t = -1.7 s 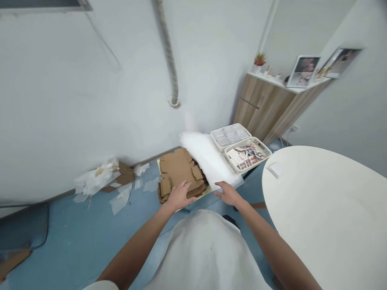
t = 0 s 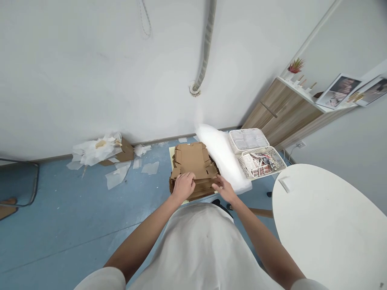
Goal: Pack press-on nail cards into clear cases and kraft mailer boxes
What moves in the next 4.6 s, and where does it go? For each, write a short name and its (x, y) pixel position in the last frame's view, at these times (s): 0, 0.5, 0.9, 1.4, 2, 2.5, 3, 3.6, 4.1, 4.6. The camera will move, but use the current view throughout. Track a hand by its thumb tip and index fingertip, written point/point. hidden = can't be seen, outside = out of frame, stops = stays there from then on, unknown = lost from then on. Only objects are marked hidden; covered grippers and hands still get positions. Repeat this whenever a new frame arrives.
kraft cardboard mailer box: (193, 161) (208, 172) (213, 184) (263, 194) (325, 240) (317, 244) (322, 240) (317, 238) (320, 237) (312, 238)
left hand: (192, 182)/(196, 181) (209, 199)/(210, 194) (208, 197)/(192, 179) unknown
right hand: (213, 185)/(215, 175) (228, 189)/(229, 175) (240, 195)/(243, 182) (286, 218)/(286, 204) (352, 283)/(333, 271) outside (339, 289)/outside (342, 258)/(332, 254) (340, 262)/(331, 260) (293, 255)/(315, 246)

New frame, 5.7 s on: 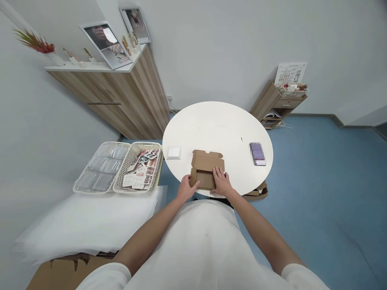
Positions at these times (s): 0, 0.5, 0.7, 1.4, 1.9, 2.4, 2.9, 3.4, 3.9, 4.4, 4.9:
kraft cardboard mailer box: (207, 170) (204, 174) (205, 173) (207, 171) (209, 171) (208, 171) (211, 173) (215, 170) (224, 154) (224, 153) (223, 151)
left hand: (197, 182)/(192, 177) (190, 184)/(190, 179) (190, 183)/(190, 178) (201, 193)/(196, 169) (203, 194)/(198, 168) (206, 194)/(199, 170) (209, 195)/(202, 171) (205, 181)/(200, 177) (212, 166)/(210, 164) (212, 163)/(211, 163) (195, 164)/(193, 165)
right hand: (211, 193)/(213, 169) (208, 200)/(209, 172) (208, 199)/(209, 172) (217, 185)/(227, 170) (228, 176)/(225, 174) (222, 181)/(223, 175) (224, 185)/(225, 184) (227, 183)/(228, 180) (236, 169)/(234, 166) (234, 170)/(234, 165) (235, 170)/(239, 162)

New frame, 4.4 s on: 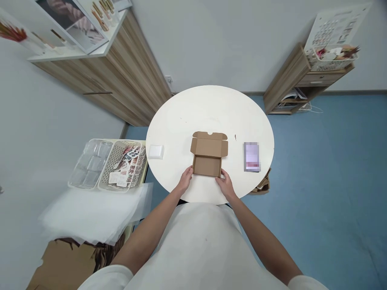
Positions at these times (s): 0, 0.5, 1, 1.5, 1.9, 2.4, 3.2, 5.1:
small white wrapped case: (156, 151) (156, 151) (156, 151) (163, 155) (173, 161) (206, 161) (207, 167) (202, 166)
left hand: (192, 168)/(194, 165) (175, 167)/(176, 166) (152, 159)/(147, 153) (152, 158)/(155, 153) (162, 164)/(162, 158) (196, 168)/(196, 158) (198, 179)/(203, 169) (167, 165)/(172, 165)
right hand: (217, 177)/(220, 169) (216, 178)/(224, 169) (160, 167)/(165, 161) (161, 157)/(165, 154) (172, 163)/(173, 161) (210, 167)/(209, 163) (208, 175)/(209, 167) unknown

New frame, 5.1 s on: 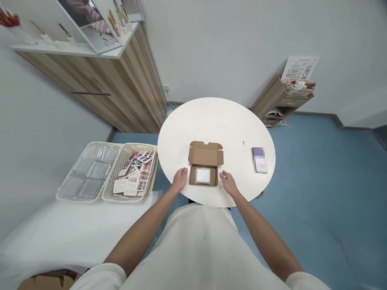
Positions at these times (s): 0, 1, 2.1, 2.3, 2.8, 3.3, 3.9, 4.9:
kraft cardboard mailer box: (205, 164) (208, 156) (203, 172) (203, 172) (205, 175) stops
left hand: (186, 168)/(188, 170) (186, 143)/(196, 150) (196, 179)/(192, 169) (197, 185)/(192, 169) (195, 176)/(191, 166) (194, 174)/(191, 165) (194, 174)/(192, 166) (194, 170)/(190, 169)

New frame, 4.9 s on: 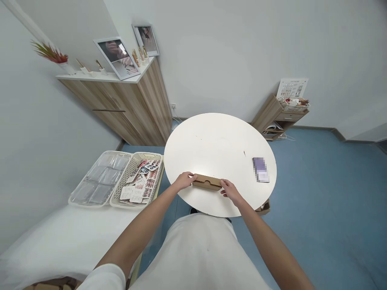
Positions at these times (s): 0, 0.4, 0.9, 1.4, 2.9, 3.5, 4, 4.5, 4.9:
kraft cardboard mailer box: (207, 183) (206, 184) (213, 189) (213, 189) (292, 199) (289, 192) hidden hidden hidden
left hand: (197, 177)/(194, 177) (197, 181)/(196, 182) (203, 196)/(200, 191) (202, 193)/(201, 182) unknown
right hand: (222, 181)/(220, 182) (220, 185)/(219, 182) (224, 197)/(226, 191) (224, 197)/(226, 186) (306, 211)/(309, 207) (302, 205)/(301, 199) (249, 198)/(243, 194) (190, 215)/(188, 211) (165, 205)/(165, 203)

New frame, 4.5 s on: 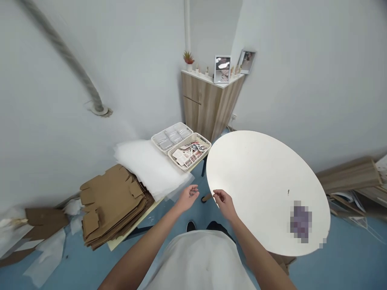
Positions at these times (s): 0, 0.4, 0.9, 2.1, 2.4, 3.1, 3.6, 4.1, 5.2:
card of dark press-on nails: hidden hidden hidden (187, 146) (187, 148) (184, 153) (186, 157) (209, 176) (230, 179)
left hand: (199, 193)/(199, 187) (186, 181)/(185, 178) (184, 158)/(183, 158) (187, 149)/(187, 149) (188, 153)/(187, 151) (184, 156)/(181, 154) (181, 158)/(181, 159) (204, 170)/(206, 172) (224, 177)/(222, 178)
right hand: (216, 195)/(213, 193) (201, 176)/(200, 176) (194, 154)/(193, 152) (189, 156)/(190, 156) (190, 149)/(189, 147) (188, 152)/(184, 151) (191, 151)/(191, 152) (213, 172)/(212, 172) (231, 186)/(237, 179)

